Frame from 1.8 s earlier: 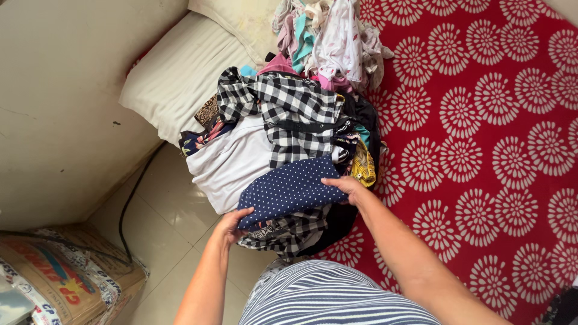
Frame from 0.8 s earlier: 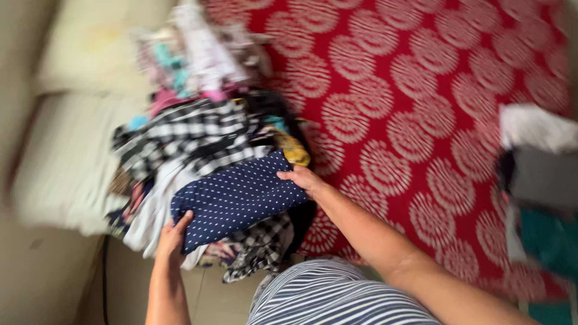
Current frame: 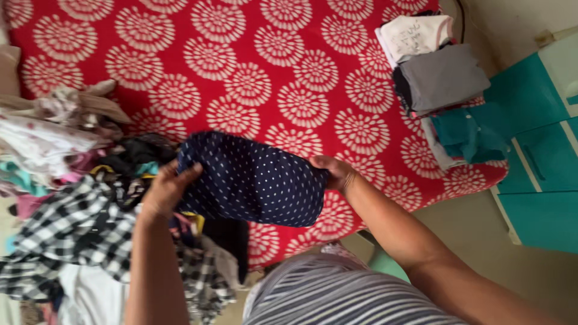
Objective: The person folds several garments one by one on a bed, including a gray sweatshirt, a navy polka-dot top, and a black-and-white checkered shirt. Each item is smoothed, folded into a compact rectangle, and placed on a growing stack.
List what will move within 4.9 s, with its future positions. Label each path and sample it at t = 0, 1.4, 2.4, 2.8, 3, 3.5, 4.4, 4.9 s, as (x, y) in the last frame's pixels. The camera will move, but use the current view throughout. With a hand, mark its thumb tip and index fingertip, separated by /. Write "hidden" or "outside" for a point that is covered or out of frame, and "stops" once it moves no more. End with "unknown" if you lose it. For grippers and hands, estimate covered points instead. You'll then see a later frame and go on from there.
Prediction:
navy polka-dot top: (253, 181) (398, 135) (442, 45) (429, 52) (422, 56) (412, 56) stops
black-and-white checkered shirt: (81, 237) (81, 237) (81, 237) (81, 237) (81, 237) (81, 237) (68, 245) (120, 203)
left hand: (201, 169)/(205, 165) (379, 135)/(376, 144) (363, 118)/(354, 125) (363, 121)/(352, 126) (366, 117)/(353, 121) (341, 109)/(334, 106) (154, 248)/(117, 251) (115, 206)/(129, 208)
right hand: (314, 152)/(294, 166) (421, 128)/(402, 130) (452, 52)/(439, 56) (421, 65)/(425, 61) (407, 76)/(413, 70) (359, 84)/(349, 88) (162, 191)/(158, 199) (165, 249)/(149, 224)

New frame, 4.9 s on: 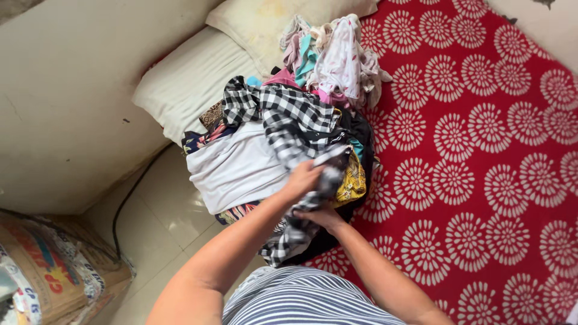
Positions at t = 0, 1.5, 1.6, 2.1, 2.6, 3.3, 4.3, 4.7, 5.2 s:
black-and-white checkered shirt: (300, 153) (403, 202) (388, 203) (384, 189) (395, 200) (430, 188) (481, 165) (375, 206) (390, 211)
left hand: (323, 168)/(322, 175) (304, 96)/(314, 98) (323, 109)/(335, 110) (378, 122)/(384, 127) (403, 181)/(402, 171) (357, 120)/(353, 121) (396, 80)/(387, 64) (372, 157)/(381, 152) (388, 185)/(385, 167)
right hand: (300, 212)/(308, 189) (543, 208)/(535, 203) (512, 195)/(520, 189) (399, 185)/(396, 178) (446, 178)/(425, 176) (528, 198)/(495, 183) outside (430, 190)/(416, 185) (419, 178)/(414, 169)

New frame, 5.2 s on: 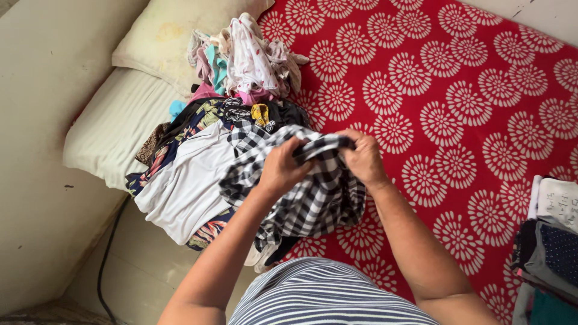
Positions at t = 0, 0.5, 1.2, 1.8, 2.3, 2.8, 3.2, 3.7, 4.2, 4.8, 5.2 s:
black-and-white checkered shirt: (305, 188) (304, 179) (296, 164) (348, 143) (300, 166) (283, 168) (307, 177) (304, 169) (299, 178) (287, 169) (274, 176)
left hand: (313, 163)/(305, 148) (301, 157)/(295, 155) (316, 188)/(306, 177) (182, 136)/(179, 133) (195, 212)/(196, 201) (337, 165)/(327, 136) (352, 133)/(348, 134) (287, 86)/(276, 87) (280, 129)/(279, 129) (258, 115)/(255, 107) (289, 170)/(292, 153)
right hand: (339, 146)/(330, 140) (335, 129)/(355, 111) (351, 123)/(333, 125) (532, 90)/(506, 77) (395, 135)/(390, 134) (342, 145)/(335, 144) (359, 171)/(367, 144) (359, 180)/(356, 179) (335, 181)/(347, 162) (326, 165)/(320, 166) (333, 153)/(319, 158)

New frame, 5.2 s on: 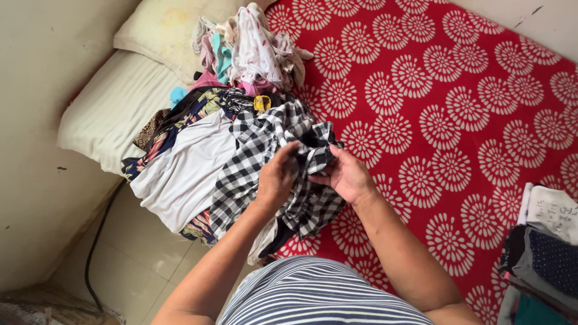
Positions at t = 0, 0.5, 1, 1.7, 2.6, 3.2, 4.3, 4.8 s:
black-and-white checkered shirt: (275, 167) (277, 170) (281, 171) (275, 165) (315, 167) (320, 148) (309, 173) (327, 170)
left hand: (291, 161)/(295, 144) (286, 161)/(299, 152) (291, 144)/(296, 144) (311, 170)/(319, 164) (316, 186)/(310, 178) (227, 90)/(186, 74) (311, 168)/(304, 155) (283, 164)/(281, 167)
right hand: (335, 147)/(321, 152) (326, 160)/(320, 163) (326, 166)/(323, 164) (319, 173)/(328, 146) (380, 122)/(391, 127) (458, 132)/(470, 148) (369, 138)/(369, 129) (430, 118)/(436, 113)

